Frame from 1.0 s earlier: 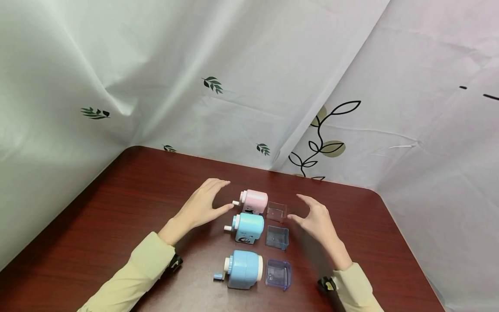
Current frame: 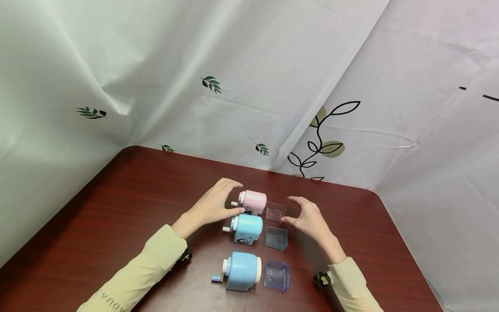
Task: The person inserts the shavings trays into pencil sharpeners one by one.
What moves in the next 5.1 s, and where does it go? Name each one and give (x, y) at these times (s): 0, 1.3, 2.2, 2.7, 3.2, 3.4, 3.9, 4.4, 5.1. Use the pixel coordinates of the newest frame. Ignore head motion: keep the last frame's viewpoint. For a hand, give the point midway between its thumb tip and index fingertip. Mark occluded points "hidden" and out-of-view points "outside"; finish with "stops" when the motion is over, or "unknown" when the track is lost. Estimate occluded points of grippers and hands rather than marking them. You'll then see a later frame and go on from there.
left hand: (238, 199) (247, 201) (254, 203) stops
right hand: (282, 210) (278, 213) (276, 216) (276, 217) (276, 217) (275, 217) (271, 216) (267, 216) (263, 216)

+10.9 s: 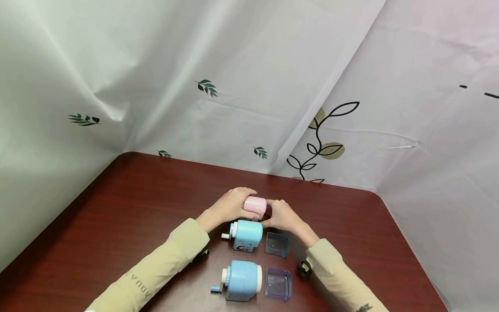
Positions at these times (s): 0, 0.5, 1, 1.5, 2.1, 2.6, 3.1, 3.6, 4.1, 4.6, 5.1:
left hand: (253, 207) (252, 199) (252, 202) (256, 215) (255, 229) (253, 235) (252, 238) stops
right hand: (255, 218) (267, 212) (274, 212) (280, 218) (274, 239) (276, 247) (278, 251) (278, 250) (275, 250) (270, 249) (269, 249)

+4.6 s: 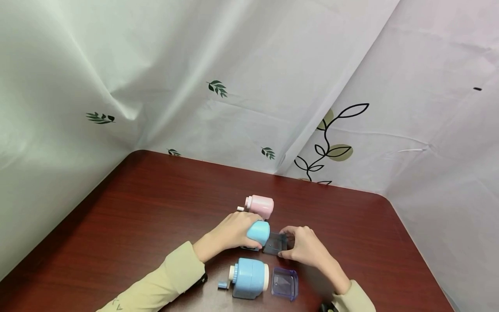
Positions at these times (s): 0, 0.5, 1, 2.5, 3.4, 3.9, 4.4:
right hand: (276, 248) (276, 249) (271, 246) (265, 244) stops

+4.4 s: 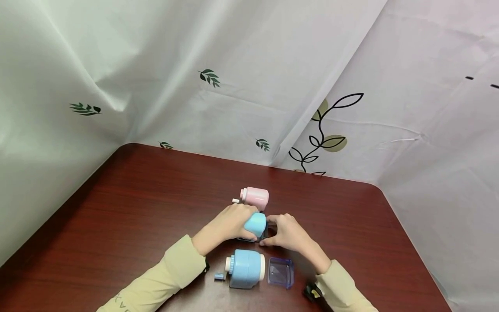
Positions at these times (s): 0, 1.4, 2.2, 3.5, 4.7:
left hand: (253, 230) (251, 232) (252, 230) (265, 240) (254, 273)
right hand: (257, 237) (252, 236) (251, 236) (273, 236) (282, 278)

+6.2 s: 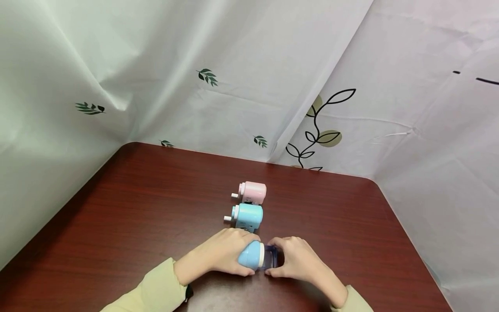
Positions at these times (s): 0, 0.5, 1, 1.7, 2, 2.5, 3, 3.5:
clear purple shavings tray: (268, 258) (268, 260) (266, 262) (263, 266) (261, 270) hidden hidden hidden
right hand: (264, 264) (262, 266) (257, 266) (253, 267) (254, 266) (250, 265) (247, 263) (246, 264)

